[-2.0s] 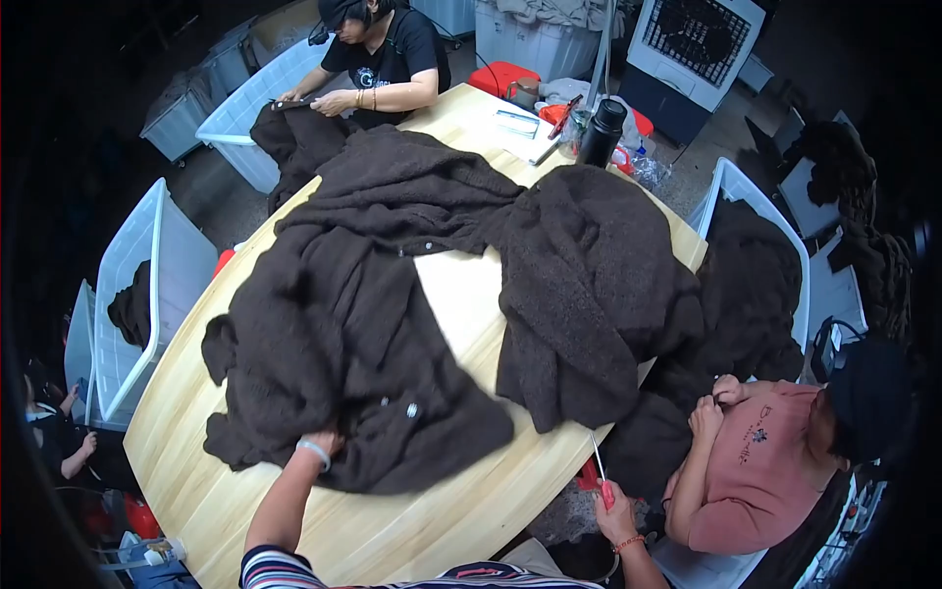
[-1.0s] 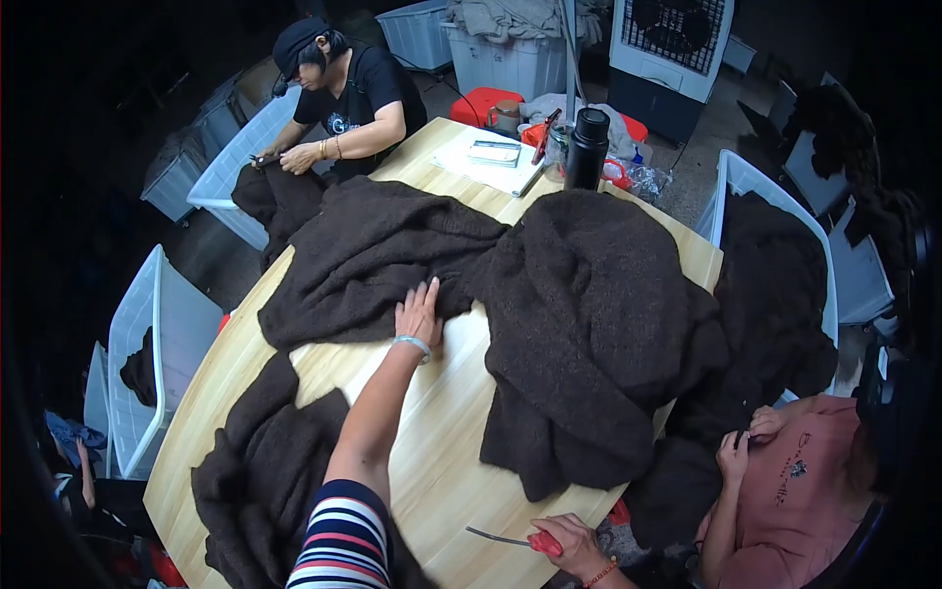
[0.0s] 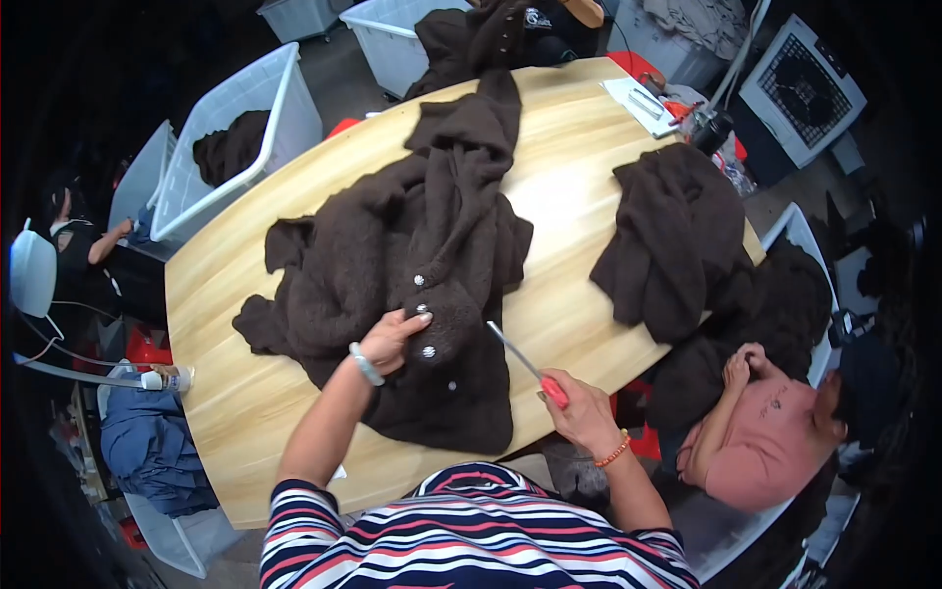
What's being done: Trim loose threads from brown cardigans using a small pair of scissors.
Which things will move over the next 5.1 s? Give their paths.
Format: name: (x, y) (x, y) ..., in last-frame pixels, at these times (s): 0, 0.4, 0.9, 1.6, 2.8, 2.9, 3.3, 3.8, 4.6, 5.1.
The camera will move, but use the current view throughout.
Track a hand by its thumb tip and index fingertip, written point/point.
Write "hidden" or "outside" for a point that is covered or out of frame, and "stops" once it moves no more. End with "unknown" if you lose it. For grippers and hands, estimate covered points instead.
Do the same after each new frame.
red-handled tool with long metal tip: (549, 387) (507, 425) (488, 443) (502, 425) (591, 340) (571, 335) (479, 308) (482, 267) (465, 268) (500, 290)
brown buttoned cardigan: (442, 236) (412, 287) (406, 286) (413, 290) (361, 306) (319, 330) (354, 314) (318, 307) (361, 338) (361, 337)
left hand: (430, 316)/(441, 311) (446, 347)/(454, 345) (442, 345)/(455, 342) (449, 348)/(460, 347) (204, 512)/(210, 488) (185, 497)/(196, 469) (200, 464)/(209, 456) (378, 305)/(355, 286) (408, 448)/(400, 437) (474, 443)/(440, 423)
right hand: (545, 393)/(547, 373) (512, 440)/(520, 428) (496, 457)/(508, 450) (510, 442)/(519, 431) (582, 348)/(583, 326) (561, 345)/(561, 323) (475, 322)/(467, 301) (467, 286)/(459, 262) (449, 288)/(455, 262) (491, 316)/(486, 294)

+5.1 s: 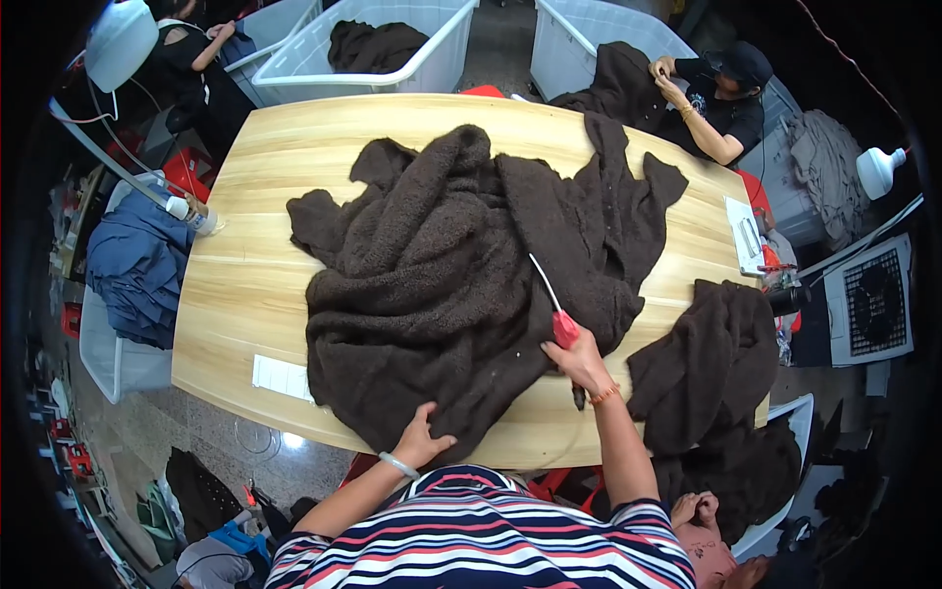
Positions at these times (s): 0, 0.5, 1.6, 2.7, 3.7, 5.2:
red-handled tool with long metal tip: (564, 327) (678, 126) (493, 430) (452, 418) (454, 394) (437, 433)
brown buttoned cardigan: (427, 294) (448, 238) (441, 262) (452, 249) (454, 242) (462, 260)
left hand: (453, 440)/(432, 405) (232, 196)/(213, 151) (427, 346)/(433, 341) (413, 330)/(408, 334) (404, 299)/(409, 294) (400, 332)/(407, 322)
right hand: (544, 344)/(549, 323) (627, 138)/(630, 127) (489, 445)/(497, 426) (448, 428)/(458, 411) (450, 403)/(461, 386) (443, 448)/(454, 439)

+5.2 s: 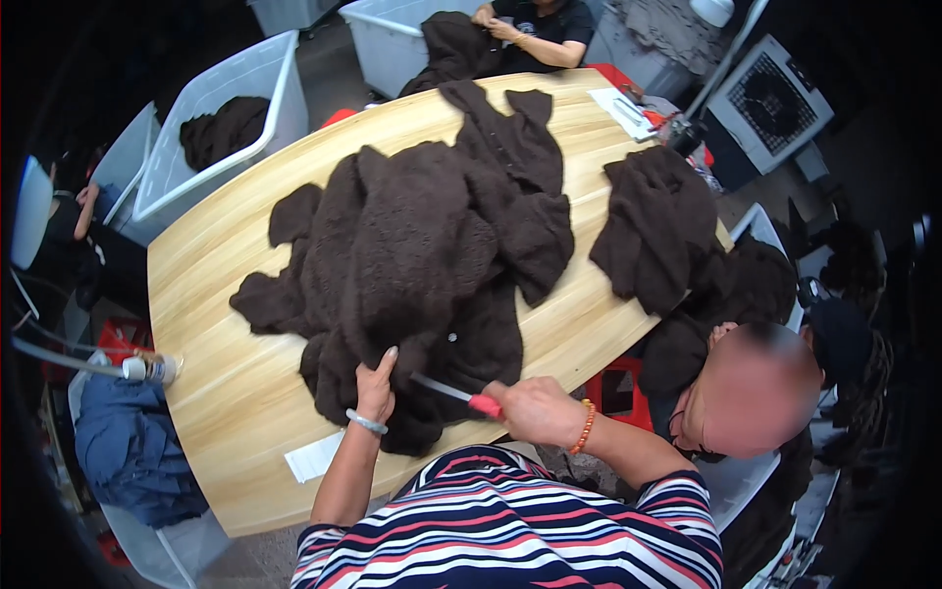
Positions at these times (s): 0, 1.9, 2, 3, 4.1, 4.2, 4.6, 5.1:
red-handled tool with long metal tip: (483, 403) (501, 328) (502, 325) (628, 295) (560, 258) (551, 248) (560, 266) (584, 288)
brown buttoned cardigan: (405, 258) (171, 484) (169, 468) (243, 368) stops
brown buttoned cardigan: (515, 177) (515, 177) (515, 177) (519, 186) (526, 233) (525, 235) (526, 233) (537, 233)
right hand: (497, 410)/(499, 398) (503, 337)/(502, 321) (503, 336)/(502, 320) (622, 300)/(624, 288) (564, 264)/(565, 259) (558, 256)/(560, 253) (566, 271)/(569, 271) (583, 294)/(584, 286)

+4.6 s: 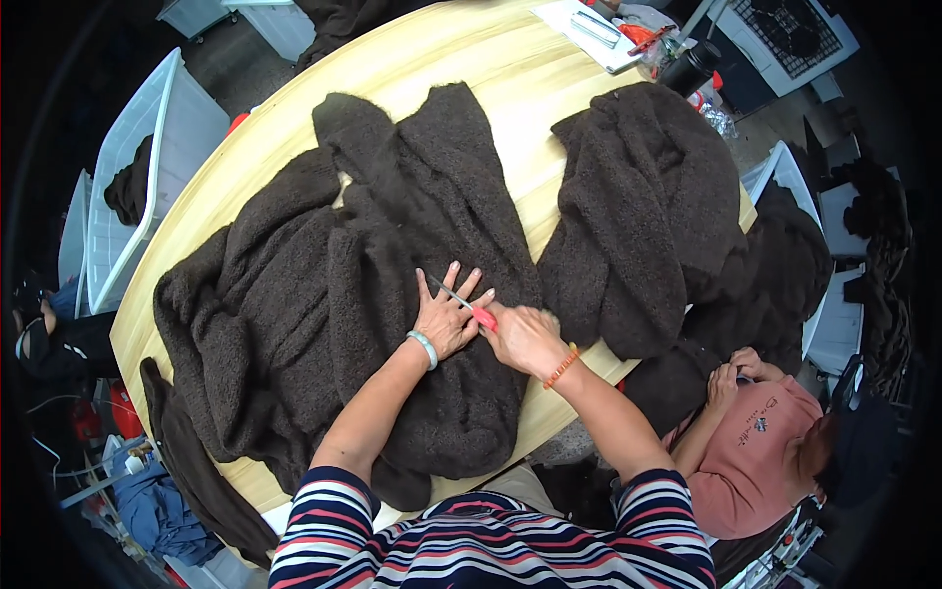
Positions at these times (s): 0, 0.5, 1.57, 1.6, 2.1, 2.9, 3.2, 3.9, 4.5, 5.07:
red-handled tool with long metal tip: (481, 317) (520, 343) (510, 338) (510, 337) (466, 273) (525, 412) (479, 435) (536, 381) (540, 422) (553, 393)
brown buttoned cardigan: (437, 262) (446, 269) (444, 274) (444, 274) (444, 274) (444, 274) (433, 303) (448, 251) (449, 253) (448, 277)
left hand: (480, 322)/(491, 295) (455, 323)/(459, 291) (443, 305)/(444, 280) (439, 296)/(439, 268) (444, 286)/(444, 254) (396, 352)/(382, 321) (375, 374)/(363, 365) (428, 339)/(426, 301) (437, 257)/(465, 220) (328, 147)/(341, 108)
right hand: (489, 326)/(498, 319) (518, 355)/(521, 338) (510, 351)/(512, 333) (511, 351)/(514, 333) (475, 290)/(485, 285) (507, 434)/(515, 395) (484, 453)/(479, 416) (509, 402)/(539, 361) (526, 437)/(516, 406) (534, 413)/(531, 389)

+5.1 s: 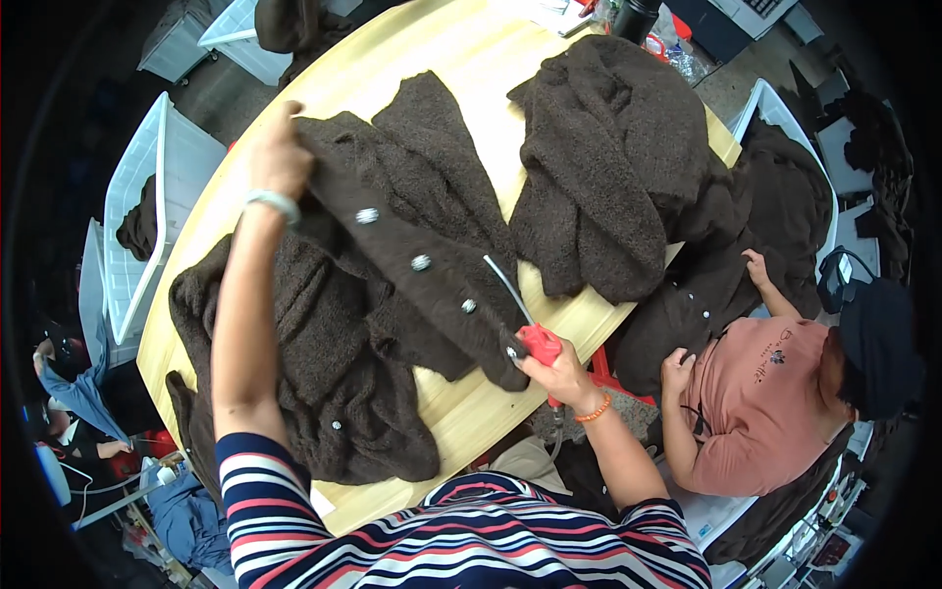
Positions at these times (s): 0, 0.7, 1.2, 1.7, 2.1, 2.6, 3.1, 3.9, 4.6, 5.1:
red-handled tool with long metal tip: (537, 342) (554, 375) (506, 329) (552, 379) (559, 391) (567, 396) (514, 332) (529, 366) (512, 337) (553, 381)
left hand: (296, 148)/(302, 113) (474, 324)/(482, 284) (477, 323)/(484, 287) (472, 322)/(482, 285) (504, 352)/(514, 321) unknown
right hand: (520, 363)/(515, 341) (546, 381)/(555, 370) (502, 337)/(515, 332) (548, 385)/(559, 379) (557, 402)/(568, 393) (562, 404)/(576, 398) (518, 342)/(530, 337) (534, 375)/(547, 366) (518, 348)/(529, 340) (555, 388)/(566, 386)

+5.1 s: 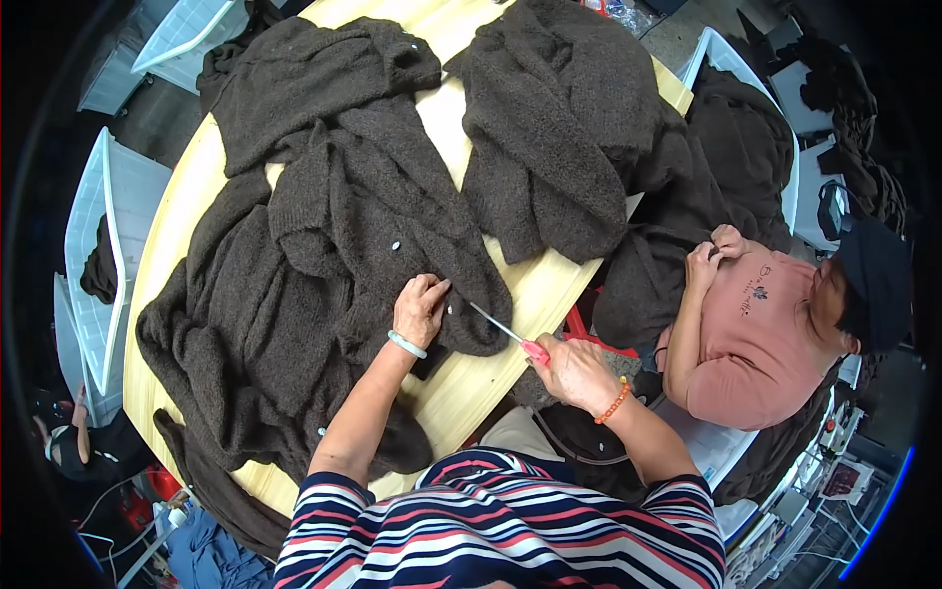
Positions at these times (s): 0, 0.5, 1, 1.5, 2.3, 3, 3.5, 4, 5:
red-handled tool with long metal tip: (533, 350) (550, 362) (547, 371) (531, 346) (571, 341) (423, 352) (400, 397) (387, 378) (278, 317)
brown buttoned cardigan: (253, 331) (253, 331) (253, 331) (253, 331) (253, 331) (253, 331) (253, 331) (268, 382) (253, 404)
brown buttoned cardigan: (386, 236) (385, 233) (386, 236) (389, 232) (351, 230) outside (218, 519) stops
left hand: (439, 300)/(447, 284) (476, 319)/(477, 297) (473, 321)/(480, 305) (475, 342)/(486, 305) (309, 282)/(273, 225) unknown
right hand: (535, 358)/(547, 354) (550, 368)/(560, 361) (550, 378)/(564, 372) (535, 352)/(545, 345) (558, 349)/(559, 336) (414, 375)/(452, 368) (394, 413)/(423, 407) (378, 399)/(398, 397) (294, 351)/(299, 325)

